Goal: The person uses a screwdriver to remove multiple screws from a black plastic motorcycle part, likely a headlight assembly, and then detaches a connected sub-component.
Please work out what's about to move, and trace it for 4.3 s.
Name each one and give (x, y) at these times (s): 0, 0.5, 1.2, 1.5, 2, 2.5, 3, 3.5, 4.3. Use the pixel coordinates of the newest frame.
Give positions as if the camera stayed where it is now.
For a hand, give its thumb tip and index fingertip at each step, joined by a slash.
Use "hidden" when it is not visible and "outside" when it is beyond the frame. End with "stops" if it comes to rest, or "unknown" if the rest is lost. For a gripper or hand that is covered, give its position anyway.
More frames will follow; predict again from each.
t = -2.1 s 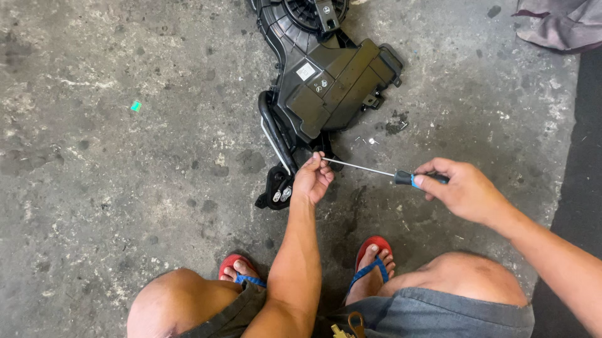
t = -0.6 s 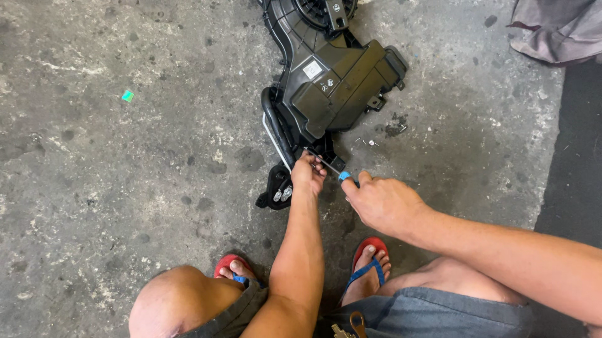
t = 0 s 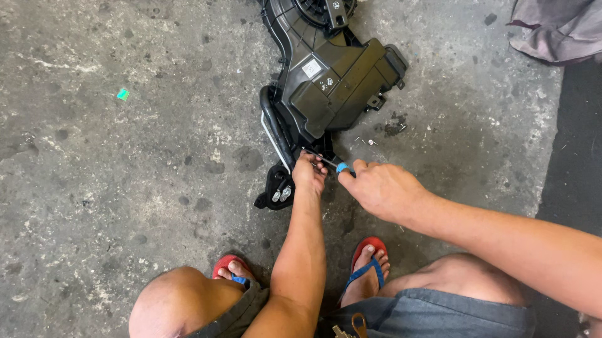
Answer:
blue and black screwdriver: (339, 167) (339, 153) (333, 159) (334, 158) (344, 158) (345, 155) (337, 155) (342, 151) (338, 157)
left hand: (313, 157)/(309, 147) (312, 144)/(322, 147) (308, 146)/(320, 147) (308, 146)/(320, 150) (309, 147)/(320, 148) (308, 145)/(320, 147) (307, 145)/(319, 146) (307, 148)/(322, 149) (282, 120)/(282, 123)
right hand: (362, 190)/(356, 180) (351, 171)/(351, 145) (348, 173)/(356, 148) (349, 177)/(355, 152) (354, 164)/(373, 157) (367, 175)/(372, 159) (350, 170)/(359, 158) (354, 164)/(367, 154) (354, 169)/(351, 144)

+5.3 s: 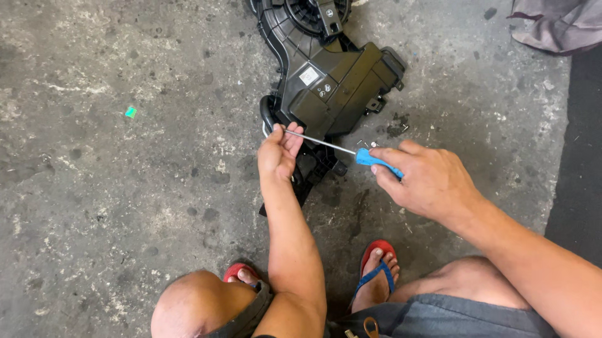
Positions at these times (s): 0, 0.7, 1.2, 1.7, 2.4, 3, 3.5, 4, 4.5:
blue and black screwdriver: (357, 154) (363, 158) (369, 157) (369, 159) (332, 161) (323, 155) (315, 133) (312, 135) (307, 142)
small metal screw: (282, 129) (292, 139) (295, 141) (294, 139) (287, 137) (289, 139) (285, 129) (280, 134) (280, 137)
left hand: (276, 126)/(283, 128) (286, 138)/(294, 135) (286, 137)/(295, 135) (288, 139)/(297, 134) (298, 150)/(289, 140) (293, 148)/(292, 139) (298, 135)/(308, 130) (293, 128)/(304, 129) (253, 126)/(271, 122)
right hand: (376, 172)/(372, 154) (384, 172)/(381, 157) (388, 169)/(387, 156) (388, 169)/(390, 162) (342, 183)/(349, 172) (345, 178)/(340, 164) (335, 150)/(328, 129) (319, 145)/(342, 133) (316, 145)/(312, 111)

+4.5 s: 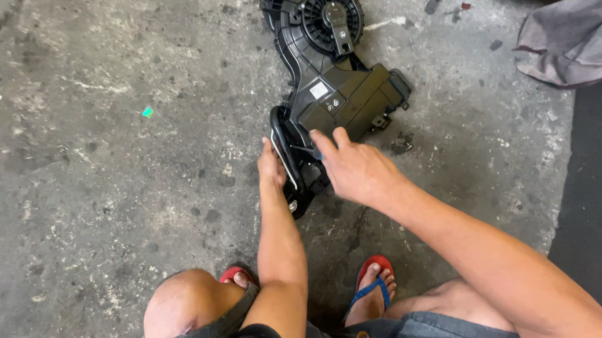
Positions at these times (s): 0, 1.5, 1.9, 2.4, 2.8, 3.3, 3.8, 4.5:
blue and black screwdriver: (316, 152) (314, 143) (317, 144) (315, 139) (321, 142) (319, 141) (305, 142) (303, 140)
right hand: (325, 155)/(323, 123) (322, 137)/(327, 121) (321, 141)/(330, 120) (317, 137)/(326, 123) (324, 134)/(339, 123) (326, 147)/(332, 140) (330, 158)/(328, 150) (329, 150)/(322, 136)

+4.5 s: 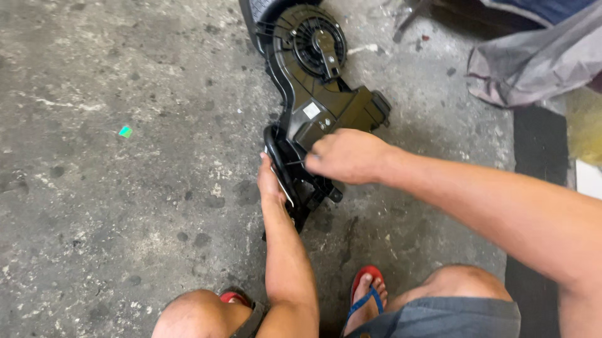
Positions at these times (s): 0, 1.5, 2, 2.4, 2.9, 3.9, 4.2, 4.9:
blue and black screwdriver: (303, 162) (430, 205) (365, 160) (361, 155) (392, 161) (366, 155) (366, 157) (370, 147)
small metal screw: hidden hidden hidden hidden (365, 169) (292, 121) (296, 122) (299, 118)
left hand: (261, 153)/(278, 152) (349, 178)/(347, 174) (347, 177)/(345, 170) (349, 178)/(348, 172) (359, 166)/(361, 167) (285, 118)/(292, 121) (288, 117)/(295, 123) (292, 115)/(299, 118)
right hand: (328, 172)/(321, 158) (405, 222)/(404, 222) (368, 176)/(372, 175) (366, 175)/(369, 177) (372, 178)/(372, 179) (396, 185)/(384, 153) (398, 186)/(383, 155) (401, 176)/(385, 143)

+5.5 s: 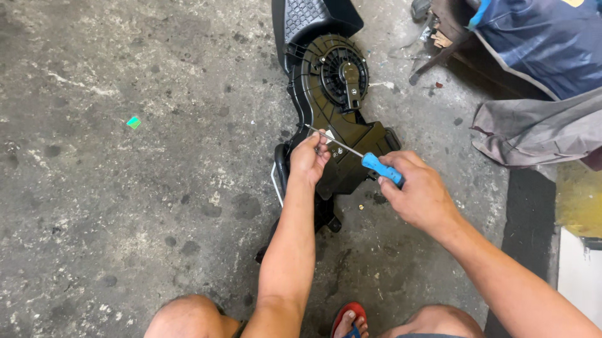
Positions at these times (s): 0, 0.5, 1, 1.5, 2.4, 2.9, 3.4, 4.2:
blue and black screwdriver: (362, 157) (346, 143) (344, 141) (341, 107) (345, 96) stops
small metal screw: (308, 126) (297, 122) (295, 123) (292, 119) (298, 116) stops
left hand: (316, 133)/(323, 132) (320, 134)/(326, 133) (320, 134)/(327, 134) (317, 134)/(325, 133) (311, 135)/(316, 130) (327, 141)/(331, 136) stops
right hand: (383, 180)/(383, 160) (366, 163)/(364, 146) (365, 162)/(361, 143) (353, 89)/(355, 71) (366, 83)/(369, 49) (365, 73)/(376, 62) (363, 72)/(372, 53) (361, 81)/(367, 38)

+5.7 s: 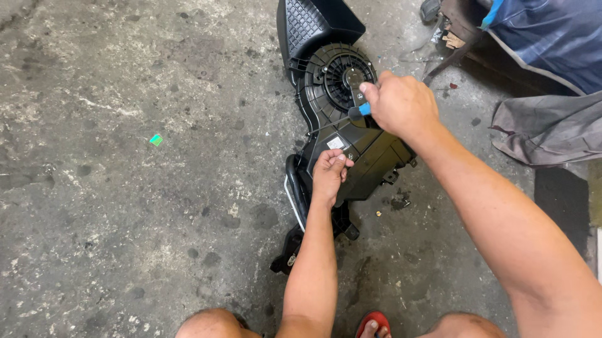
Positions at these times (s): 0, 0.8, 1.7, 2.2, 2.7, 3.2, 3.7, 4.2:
blue and black screwdriver: (352, 114) (353, 111) (348, 108) (354, 112) (399, 157) (448, 216) (456, 218) (405, 194)
small metal screw: (349, 157) (349, 156) (349, 159) (351, 158) (348, 158) (347, 173) (354, 168) (331, 159)
left hand: (343, 155)/(343, 153) (344, 156)/(344, 154) (348, 157)/(348, 155) (348, 157)/(347, 155) (347, 158)/(350, 155) (341, 164)/(347, 162) (348, 160)/(356, 165) (324, 157)/(334, 153)
right hand: (369, 90)/(388, 93) (369, 92)/(391, 87) (368, 83)/(381, 75) (369, 90)/(380, 90) (435, 162)/(440, 150) (500, 236)/(500, 226) (508, 239)/(509, 231) (443, 212)/(449, 196)

